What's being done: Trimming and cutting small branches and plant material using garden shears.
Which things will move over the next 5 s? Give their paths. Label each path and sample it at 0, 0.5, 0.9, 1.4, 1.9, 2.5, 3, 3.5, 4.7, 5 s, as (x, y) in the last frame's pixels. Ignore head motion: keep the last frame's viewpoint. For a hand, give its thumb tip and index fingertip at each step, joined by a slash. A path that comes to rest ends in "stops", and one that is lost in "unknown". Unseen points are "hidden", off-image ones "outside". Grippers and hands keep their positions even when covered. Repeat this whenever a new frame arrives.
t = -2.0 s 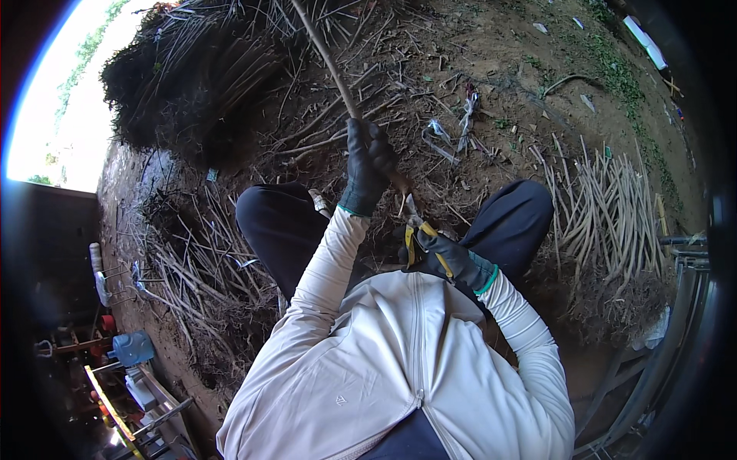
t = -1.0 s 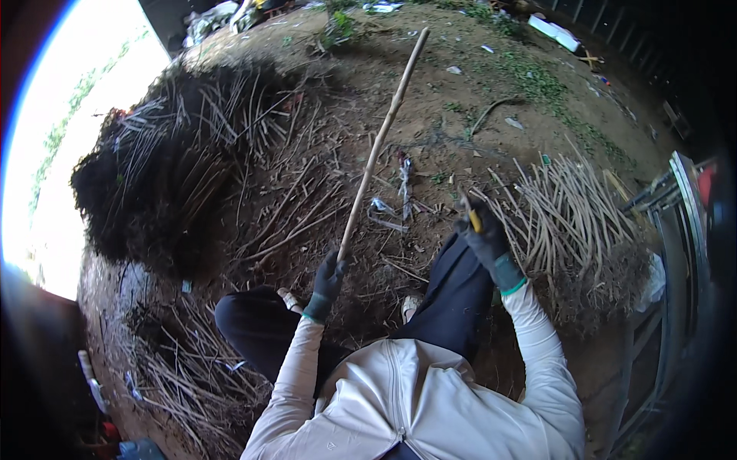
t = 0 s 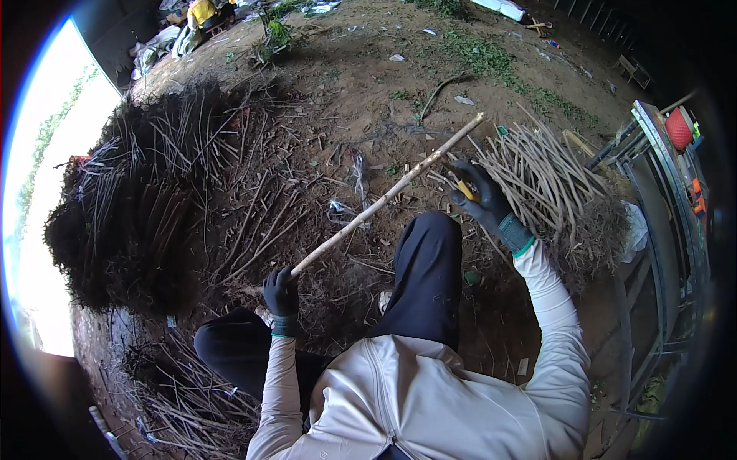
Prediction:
yellow-handled pruning shears: (462, 186) (453, 203) (457, 205) (466, 198) (449, 203) (411, 216) (392, 213) (349, 253) (400, 255) (575, 176)
long straight sapling: (371, 210) (377, 218) (378, 224) (347, 236) (343, 228) (354, 257) (346, 238) (316, 216) (337, 190) (564, 144)
left hand: (293, 276)/(290, 269) (294, 279)/(289, 272) (297, 278)/(292, 273) (291, 271)/(284, 269) (272, 268)/(267, 263) (324, 289)/(327, 276) (318, 272)/(330, 263) (309, 257)/(324, 249) (344, 235)/(343, 207) (354, 245)/(359, 229)
right hand: (451, 195)/(459, 163) (443, 207)/(446, 191) (449, 201)/(449, 211) (454, 205)/(455, 203) (439, 211)/(444, 217) (394, 247)/(380, 235) (372, 232)/(375, 218) (353, 266)/(354, 228) (384, 269)/(389, 244) (571, 182)/(578, 170)

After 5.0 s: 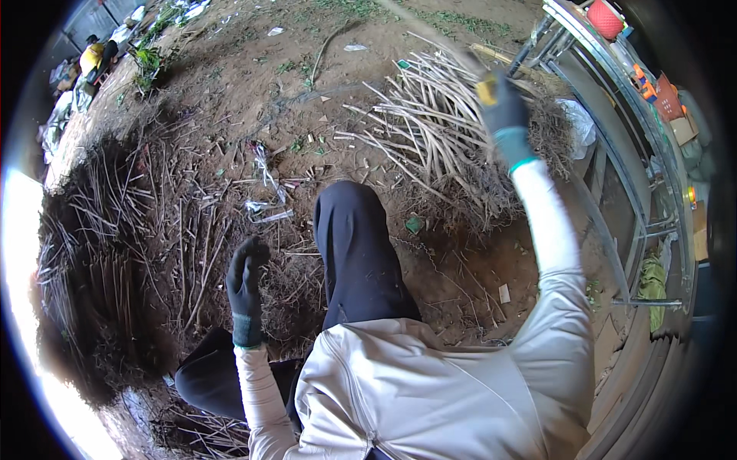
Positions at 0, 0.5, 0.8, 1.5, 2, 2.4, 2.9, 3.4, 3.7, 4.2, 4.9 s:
yellow-handled pruning shears: (486, 90) (526, 118) (327, 150) (290, 163) (262, 207) (219, 252) (228, 256) (219, 278) (223, 272) (264, 282) (277, 230)
slender curved sapling: (202, 275) (202, 275) (202, 275) (192, 277) (88, 286) (119, 286) (144, 286) (155, 296) (160, 276) (168, 267) (125, 307)
thick knobby sapling: (198, 267) (198, 267) (198, 267) (187, 258) (99, 270) (135, 267) (156, 269) (166, 272) (172, 254) (182, 244) (137, 280)
thin crooked branch: hidden (193, 261) (193, 261) (188, 241) (133, 244) (166, 227) (184, 224) (190, 248) (200, 224) (253, 155) (200, 209)
left hand: (251, 261)/(253, 240) (247, 319)/(247, 318) (219, 309)/(212, 306) (200, 318)/(193, 308) (136, 292)/(141, 278) (189, 287)/(187, 282) (202, 277)/(194, 278) (196, 273)/(196, 277) (200, 266)/(197, 272) (211, 260)/(211, 267) (160, 276)/(166, 283)
right hand: (483, 98)/(488, 81) (521, 115)/(526, 102) (320, 158)/(313, 138) (284, 173)/(279, 155) (253, 223)/(247, 205) (214, 275)/(220, 262) (222, 276)/(226, 261) (213, 296)/(213, 287) (213, 288)/(218, 282) (245, 288)/(249, 285) (262, 243)/(262, 236)

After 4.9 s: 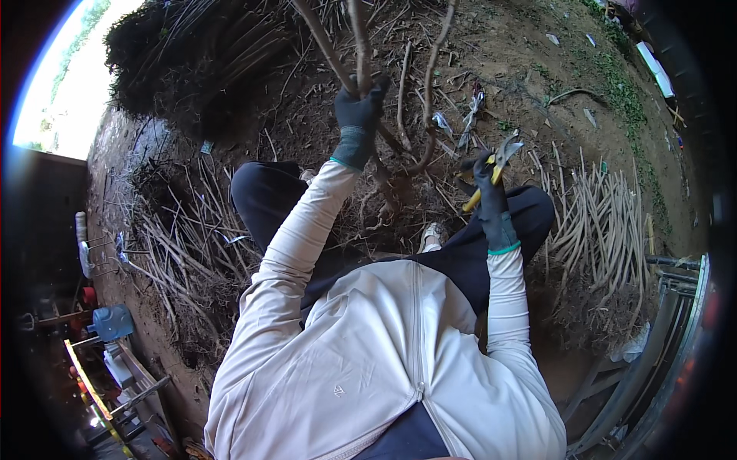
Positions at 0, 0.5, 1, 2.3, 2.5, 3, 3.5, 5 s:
yellow-handled pruning shears: (494, 170) (423, 201) (424, 200) (438, 190) (435, 195) (477, 163) (412, 157) (455, 219)
slender curved sapling: (332, 58) (294, 71) (313, 69) (294, 72) (297, 67) (250, 93) (305, 146) (339, 149)
thick knobby sapling: (364, 58) (332, 69) (349, 71) (330, 70) (335, 69) (284, 83) (322, 150) (358, 137)
thin crooked branch: (430, 80) (397, 80) (407, 79) (371, 87) (364, 94) (360, 131) (360, 131) (408, 91)
left hand: (383, 80)/(376, 90) (352, 84)/(348, 89) (367, 95)/(359, 107) (355, 98)/(349, 103) (356, 102)/(348, 108) (317, 107)/(317, 117) (350, 173)/(343, 178) (412, 185)/(423, 155)
right hand: (476, 164)/(476, 159) (416, 212)/(423, 175) (420, 205)/(424, 180) (438, 201)/(441, 176) (432, 206)/(434, 185) (464, 170)/(472, 167) (407, 167)/(424, 154) (443, 232)/(456, 220)

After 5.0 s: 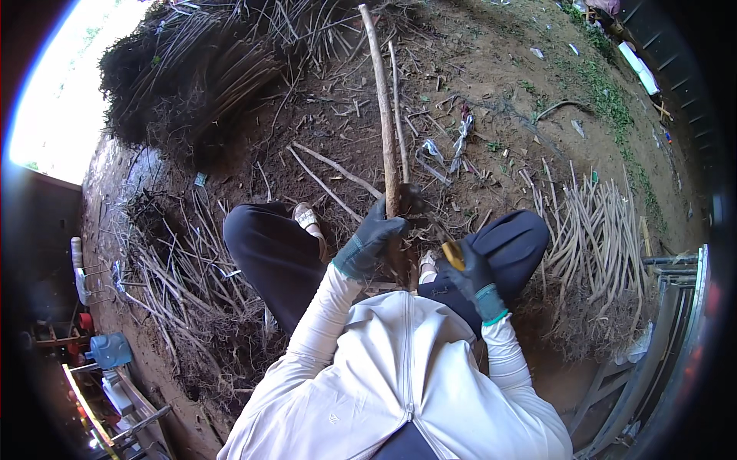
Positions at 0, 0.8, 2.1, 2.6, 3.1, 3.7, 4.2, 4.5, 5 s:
yellow-handled pruning shears: (450, 250) (444, 220) (440, 223) (436, 228) (439, 230) (462, 229) (452, 236) (404, 236) (438, 219)
thin crooked branch: (398, 124) (378, 112) hidden (430, 133) (440, 147) (404, 163) (337, 169) (291, 115) hidden
stout sapling with bent root: (388, 144) (411, 147) (410, 162) (405, 169) (407, 176) (363, 179) (331, 181) (371, 169) (410, 150)
left hand: (407, 223)/(416, 191) (409, 232)/(409, 197) (422, 246)/(420, 209) (412, 246)/(420, 216) (405, 252)/(422, 228) (367, 244)/(399, 178) (346, 217)/(348, 168) (386, 215)/(364, 177) (186, 252)/(172, 229)
right hand: (439, 263)/(452, 250) (441, 230)/(462, 192) (434, 231)/(459, 195) (429, 234)/(455, 199) (425, 239)/(436, 239) (449, 235)/(454, 233) (436, 244)/(443, 234) (378, 254)/(391, 227) (415, 229)/(412, 219)

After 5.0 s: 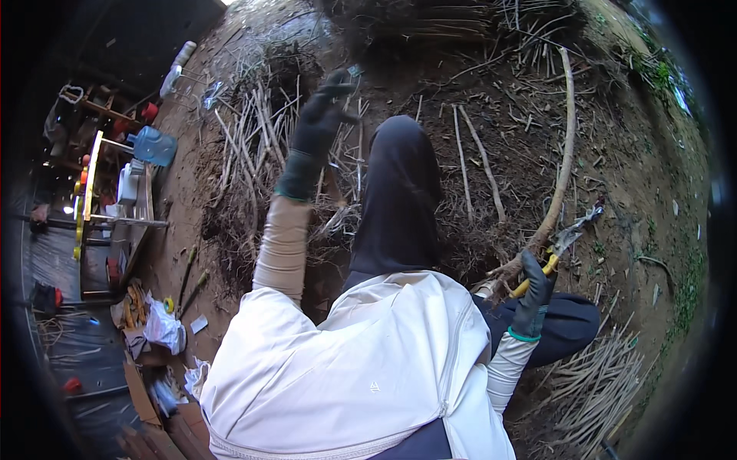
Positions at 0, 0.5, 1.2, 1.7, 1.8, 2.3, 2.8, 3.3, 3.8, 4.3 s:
yellow-handled pruning shears: (546, 266) (502, 256) (558, 303) (571, 287) (580, 280) (638, 264) (632, 268) (635, 275) (639, 275) (622, 285)
stout sapling with bent root: (558, 195) (501, 168) (520, 163) (522, 160) (527, 177) (549, 223) (557, 229) (557, 227) (561, 236) (499, 126)
left hand: (335, 113)/(340, 85) (374, 123)/(383, 105) (518, 191)/(505, 200) (513, 208)/(507, 198) (517, 202)/(508, 205) (525, 239)/(524, 241) (528, 258)/(514, 261) (525, 259)/(514, 263) (524, 264)/(515, 261) (513, 182)/(505, 184)
right hand: (525, 257)/(528, 248) (491, 250)/(508, 238) (545, 292)/(568, 290) (557, 276)/(571, 273) (566, 271)/(588, 263) (622, 272)/(667, 256) (621, 277)/(650, 270) (622, 280)/(632, 273) (626, 280)/(625, 276) (609, 287)/(610, 278)

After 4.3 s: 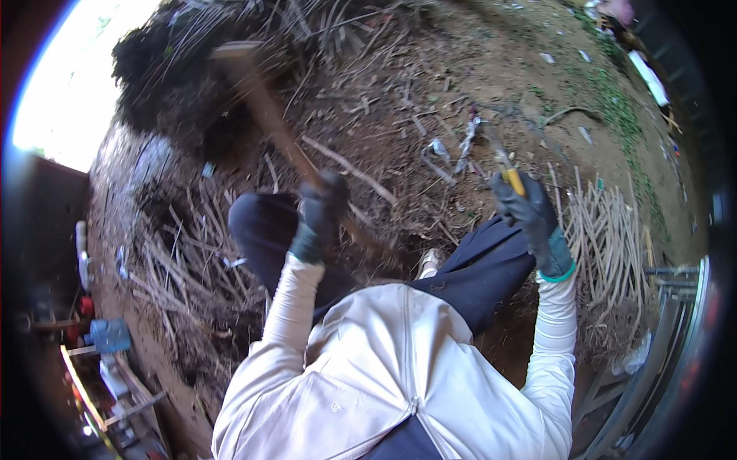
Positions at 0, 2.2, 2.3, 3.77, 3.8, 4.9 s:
yellow-handled pruning shears: (511, 177) (446, 162) (462, 159) (450, 225) (453, 224) (545, 188)
slender curved sapling: (357, 212) (255, 158) (235, 154) (278, 112) (280, 111) (453, 192)
thick knobby sapling: (355, 171) (428, 110) (438, 101) (390, 147) (390, 147) hidden
left hand: (338, 187)/(335, 192) (293, 170)/(291, 173) (272, 167)/(272, 169) (298, 137)/(314, 135) (302, 137)/(318, 136) (403, 231)/(404, 220)
right hand: (499, 190)/(496, 181) (446, 169)/(455, 152) (462, 165)/(470, 149) (443, 229)/(448, 210) (446, 230)/(450, 206) (534, 184)/(541, 168)

